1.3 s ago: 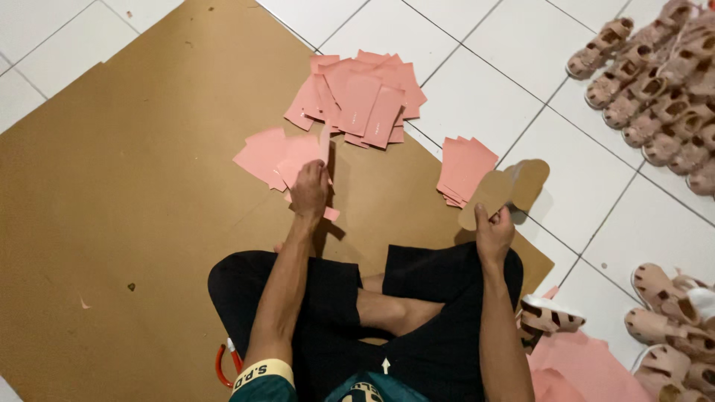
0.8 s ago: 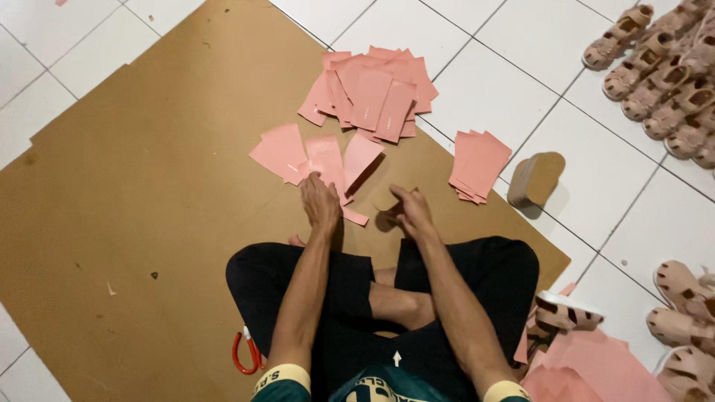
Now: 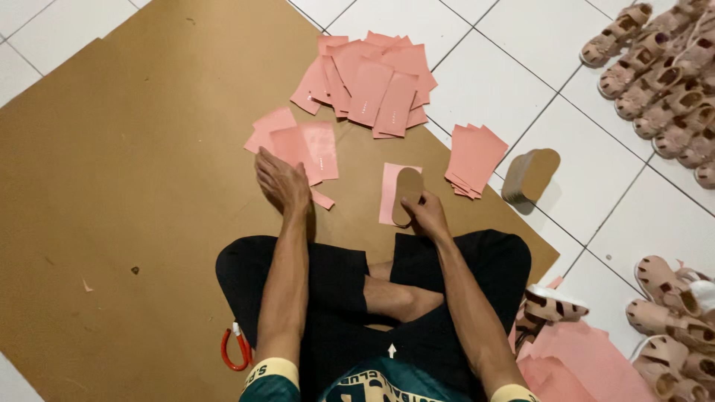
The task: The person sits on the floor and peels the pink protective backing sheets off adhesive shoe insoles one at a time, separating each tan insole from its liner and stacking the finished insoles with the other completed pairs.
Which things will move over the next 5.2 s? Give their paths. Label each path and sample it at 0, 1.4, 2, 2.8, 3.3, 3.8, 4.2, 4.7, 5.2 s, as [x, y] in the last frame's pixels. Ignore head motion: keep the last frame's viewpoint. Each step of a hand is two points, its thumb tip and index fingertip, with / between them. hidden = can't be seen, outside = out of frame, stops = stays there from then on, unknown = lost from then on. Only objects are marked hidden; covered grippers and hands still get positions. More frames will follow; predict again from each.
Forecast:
tan and grey insole: [408, 195] [414, 222] [414, 224] [420, 230] [426, 236] [424, 223] [434, 211] [451, 208] [460, 211]
left hand: [305, 162]/[270, 147] [367, 200]/[359, 180] [400, 235]/[401, 221] [407, 244]/[406, 229] [411, 247]/[412, 233] [410, 234]/[409, 218] [420, 227]/[420, 210] [445, 255]/[446, 229] [431, 242]/[420, 210]
right hand: [405, 197]/[407, 192] [407, 227]/[413, 221] [437, 205]/[439, 191] [436, 226]/[437, 207] [481, 213]/[471, 196] [446, 223]/[437, 212] [449, 226]/[442, 213] [463, 219]/[458, 212] [469, 223]/[460, 221]

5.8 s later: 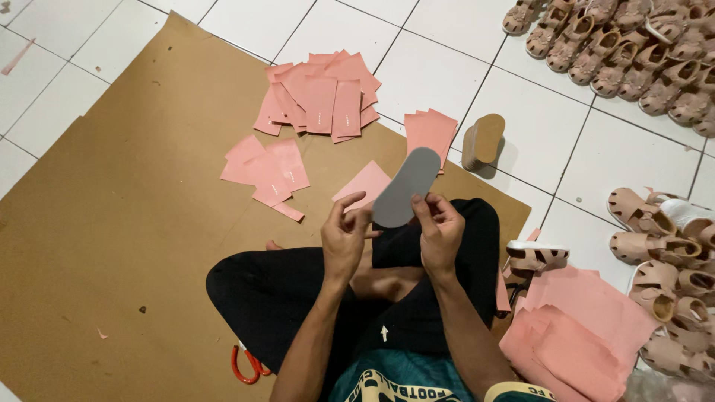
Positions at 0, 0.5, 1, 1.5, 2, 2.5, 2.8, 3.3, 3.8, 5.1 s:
tan and grey insole: [407, 188] [397, 197] [425, 200] [388, 185] [408, 181] [385, 187] [385, 189] [383, 188] [397, 183] [387, 171]
left hand: [365, 210]/[364, 197] [369, 206]/[371, 208] [350, 210]/[337, 198] [349, 196]/[342, 192] [333, 191]/[329, 178] [372, 223]/[361, 230] [369, 210]/[362, 189] [369, 237]/[356, 246] [341, 202]/[334, 191] [352, 214]/[343, 192]
right hand: [418, 199]/[413, 200] [408, 208]/[405, 209] [460, 199]/[436, 195] [391, 169]/[372, 172] [414, 165]/[395, 163] [389, 170]/[375, 174] [388, 168]/[377, 173] [387, 169]/[376, 174] [408, 164]/[393, 164] [395, 162]/[395, 159]

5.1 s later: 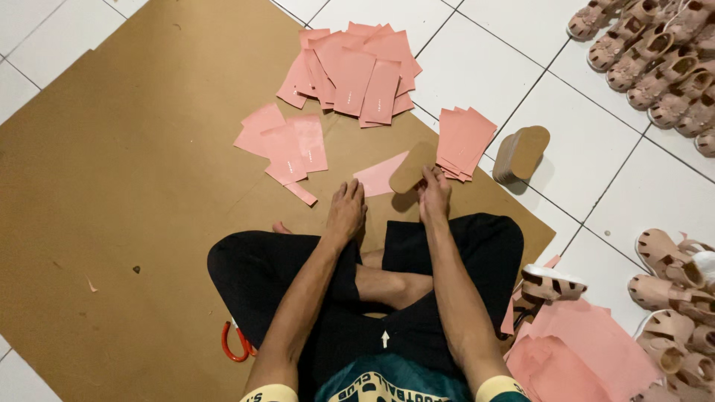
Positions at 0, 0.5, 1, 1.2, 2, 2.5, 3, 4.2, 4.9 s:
tan and grey insole: [412, 168] [392, 172] [386, 171] [386, 170] [384, 170] [384, 171] [383, 171] [383, 172] hidden
pink liner sheet: [380, 175] [376, 165] [376, 165] [376, 165] [376, 165] [376, 165] [376, 165] [381, 164] [377, 137]
left hand: [366, 205]/[360, 180] [361, 211]/[362, 185] [360, 213]/[361, 185] [360, 215]/[361, 188] [360, 215]/[360, 187] [360, 215]/[360, 188] [360, 215]/[359, 183] [357, 213]/[360, 186] [358, 172]/[361, 168]
right hand: [423, 160]/[423, 156] [401, 165]/[405, 165] [394, 168]/[405, 158] [394, 168]/[405, 159] [392, 168]/[404, 159] [392, 169]/[405, 159] [393, 168]/[405, 159] [399, 169]/[421, 158] [397, 167]/[397, 157]

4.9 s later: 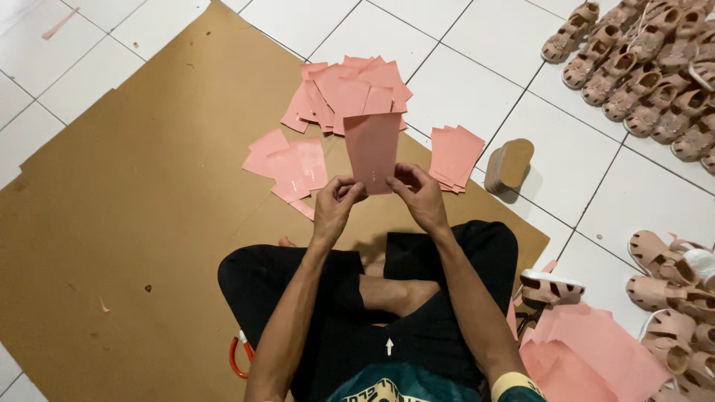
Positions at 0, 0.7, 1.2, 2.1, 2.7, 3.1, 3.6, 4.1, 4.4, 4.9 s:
pink liner sheet: [373, 152] [378, 195] [385, 208] [385, 216] [382, 182] [393, 154] [380, 156] [380, 137] [378, 128] [380, 114]
left hand: [358, 186]/[360, 182] [369, 202]/[334, 168] [381, 203]/[374, 184] [383, 212]/[381, 190] [346, 176]/[346, 172] [363, 209]/[364, 194] [352, 195]/[354, 188] [362, 191]/[361, 184] [361, 184]/[361, 176] [361, 186]/[359, 170]
right hand: [393, 179]/[393, 171] [407, 178]/[403, 162] [402, 175]/[400, 164] [406, 176]/[403, 171] [412, 168]/[423, 144] [419, 154]/[432, 121] [419, 140]/[421, 131] [410, 89]/[410, 85] [412, 80]/[412, 77] [411, 65]/[412, 59]

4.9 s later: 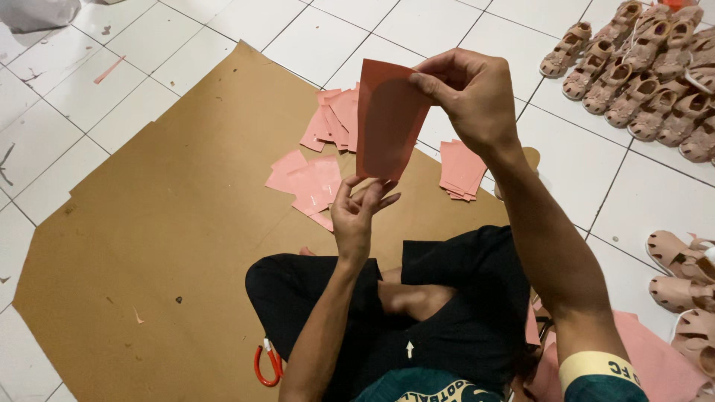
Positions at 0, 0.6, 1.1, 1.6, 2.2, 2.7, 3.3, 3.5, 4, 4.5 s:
tan and grey insole: [390, 128] [383, 152] [392, 175] [404, 192] [399, 206] [395, 215] [442, 185] [464, 174] [429, 200] [397, 207]
pink liner sheet: [391, 121] [380, 151] [392, 175] [408, 187] [395, 201] [382, 217] [396, 201] [395, 209] [391, 207] [390, 202]
left hand: [377, 187]/[374, 174] [332, 167]/[338, 162] [384, 213]/[386, 201] [375, 214]/[380, 206] [376, 221]/[380, 213] [375, 216]/[378, 210] [375, 215]/[378, 206] [367, 210]/[368, 203] [368, 236]/[373, 218] [371, 244]/[372, 220]
right hand: [416, 76]/[416, 71] [422, 152]/[436, 134] [408, 195]/[400, 188] [410, 194]/[452, 165] [401, 206]/[423, 182] [386, 228]/[395, 198] [448, 181]/[442, 199] [498, 193]/[470, 179] [437, 196]/[437, 196] [404, 204]/[408, 201]

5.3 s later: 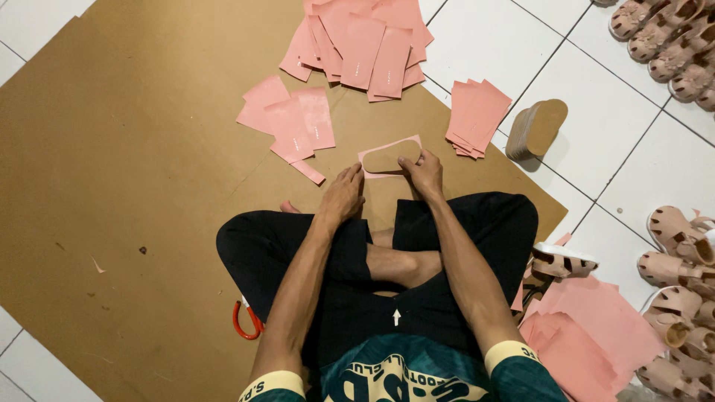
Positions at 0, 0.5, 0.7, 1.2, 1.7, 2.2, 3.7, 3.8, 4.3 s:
tan and grey insole: [391, 157] [391, 158] [391, 158] [390, 158] [389, 159] [390, 157] hidden hidden [420, 92]
pink liner sheet: [385, 151] [385, 151] [385, 151] [385, 151] [385, 151] [385, 151] [374, 133] [375, 126] [417, 86]
left hand: [361, 200]/[361, 169] [361, 200]/[361, 171] [361, 200]/[361, 171] [361, 201]/[361, 171] [361, 199]/[363, 169] [359, 192]/[364, 164] [363, 160]/[363, 161] [365, 157]/[368, 156] [376, 141]/[384, 125]
right hand: [399, 157]/[405, 152] [398, 157]/[404, 154] [398, 158]/[404, 154] [398, 157]/[404, 152] [399, 159]/[407, 156] [411, 154]/[421, 148] [421, 149]/[415, 150] [413, 157]/[409, 150] [432, 135]/[429, 127]

